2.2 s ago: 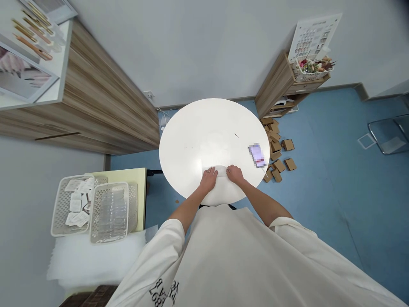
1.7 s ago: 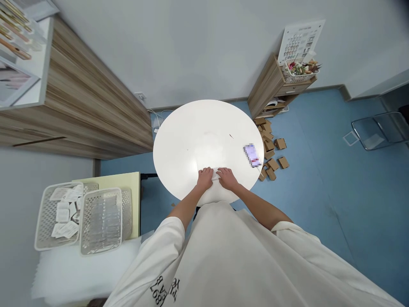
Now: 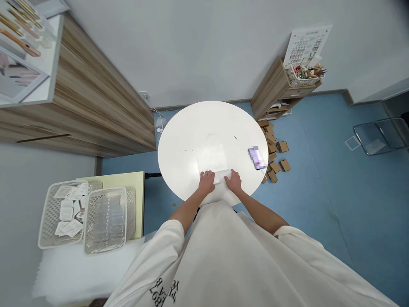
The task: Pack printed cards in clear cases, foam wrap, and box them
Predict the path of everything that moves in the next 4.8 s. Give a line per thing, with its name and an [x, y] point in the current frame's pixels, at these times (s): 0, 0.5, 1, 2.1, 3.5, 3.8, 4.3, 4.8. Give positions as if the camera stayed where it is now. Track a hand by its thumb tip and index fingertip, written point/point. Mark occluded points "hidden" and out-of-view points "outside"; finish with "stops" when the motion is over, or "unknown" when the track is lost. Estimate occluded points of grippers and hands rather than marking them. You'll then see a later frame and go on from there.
white foam wrap with card case: [219, 176] [218, 172] [219, 168] [211, 166] [207, 166] [208, 165] [209, 166] [209, 172]
left hand: [213, 185]/[215, 174] [214, 176]/[213, 174] [214, 174]/[212, 164] [211, 181]/[213, 171] [208, 178]/[205, 177] [209, 176]/[211, 176] [208, 185]/[212, 175] [211, 189]/[211, 179]
right hand: [227, 177]/[231, 170] [230, 172]/[232, 167] [229, 174]/[233, 169] [218, 174]/[219, 172] [217, 185]/[209, 179] [218, 184]/[211, 178] [218, 184]/[211, 179] [219, 186]/[213, 182]

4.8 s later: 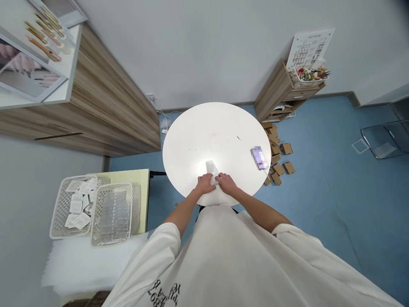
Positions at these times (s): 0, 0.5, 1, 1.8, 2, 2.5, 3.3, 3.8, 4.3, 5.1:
white foam wrap with card case: [212, 171] [210, 168] [210, 169] [187, 172] stops
left hand: [214, 187]/[214, 177] [209, 175]/[209, 168] [210, 186]/[211, 173] [183, 190]/[185, 176] [184, 187]/[185, 175] [189, 198]/[186, 186] [180, 266]/[173, 251] outside outside outside
right hand: [221, 184]/[215, 181] [215, 172]/[213, 171] [216, 172]/[215, 169] [190, 181]/[188, 172] [191, 181]/[190, 173] [203, 194]/[200, 188] [193, 245]/[188, 238] outside outside outside

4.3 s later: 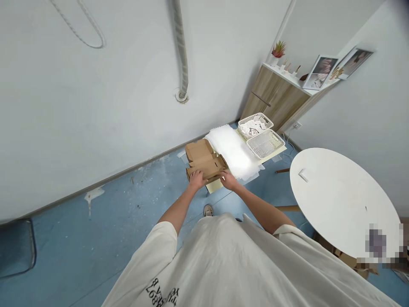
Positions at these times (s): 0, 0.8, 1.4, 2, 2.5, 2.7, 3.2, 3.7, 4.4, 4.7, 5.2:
brown cardboard mailer box: [204, 159] [203, 157] [203, 149] [247, 142] [318, 172] [342, 194] [343, 197] [332, 199] stops
left hand: [207, 180]/[204, 175] [200, 178]/[204, 174] [197, 166]/[204, 160] [244, 159]/[252, 152] [317, 184]/[327, 181] [338, 199]/[349, 200] [335, 197]/[342, 201] unknown
right hand: [222, 178]/[217, 174] [218, 171]/[215, 170] [221, 159]/[216, 155] [269, 159]/[263, 151] [345, 198]/[339, 188] [367, 221]/[360, 211] [357, 219]/[350, 213] [341, 218]/[334, 216] [352, 212]/[345, 211] [360, 206]/[353, 204] [358, 209]/[353, 206]

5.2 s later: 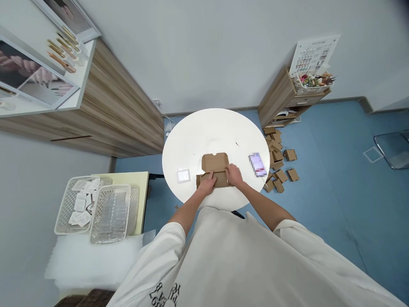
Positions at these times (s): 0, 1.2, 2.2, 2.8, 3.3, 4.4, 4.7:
left hand: [213, 188]/[216, 181] [208, 188]/[208, 177] [209, 190]/[210, 184] [211, 188]/[213, 176] [211, 189]/[213, 179] stops
right hand: [227, 171]/[225, 168] [223, 188]/[221, 171] [224, 189]/[221, 172] [234, 187]/[230, 174] [233, 183]/[230, 175] [225, 185]/[226, 182] [222, 189]/[226, 182]

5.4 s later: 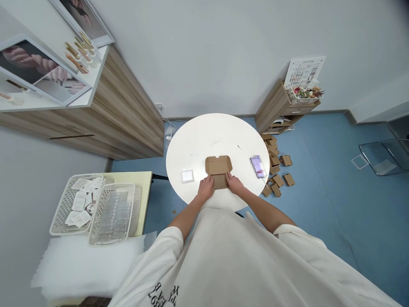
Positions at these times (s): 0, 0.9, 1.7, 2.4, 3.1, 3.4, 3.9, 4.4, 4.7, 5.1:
white foam wrap with card case: [187, 176] [190, 175] [220, 180] [219, 179] [219, 181] [219, 181] hidden hidden hidden hidden
left hand: [213, 187]/[214, 179] [189, 175]/[186, 175] [216, 182]/[216, 179] [218, 190]/[222, 187] [205, 161]/[210, 166] [203, 161]/[211, 167] [211, 183]/[211, 178] [213, 189]/[210, 175] [212, 181]/[207, 169] [209, 172]/[209, 169]
right hand: [230, 186]/[225, 174] [230, 186]/[224, 172] [230, 186]/[226, 171] [230, 186]/[225, 174] [235, 162]/[230, 164] [241, 161]/[232, 163] [228, 182]/[227, 176] [226, 189]/[228, 174] [228, 179]/[230, 167] [231, 171]/[230, 165]

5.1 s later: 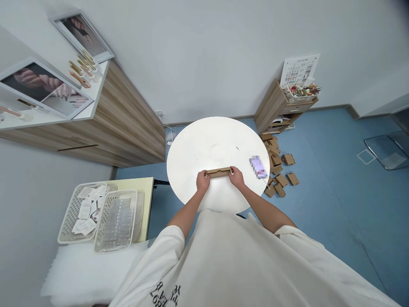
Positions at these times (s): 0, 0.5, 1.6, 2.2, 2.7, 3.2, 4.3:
brown cardboard mailer box: [219, 172] [219, 172] [219, 174] [218, 185] [232, 188] [234, 188] [306, 156]
left hand: [209, 175]/[208, 172] [209, 174]/[210, 170] [209, 181]/[204, 168] [209, 195]/[206, 184] [215, 195]/[212, 185] [230, 195]/[223, 187] [296, 173]/[293, 159]
right hand: [230, 173]/[229, 167] [229, 172]/[229, 164] [229, 173]/[231, 167] [229, 189]/[231, 183] [233, 190]/[235, 185] [244, 192]/[244, 187] [308, 174]/[310, 167]

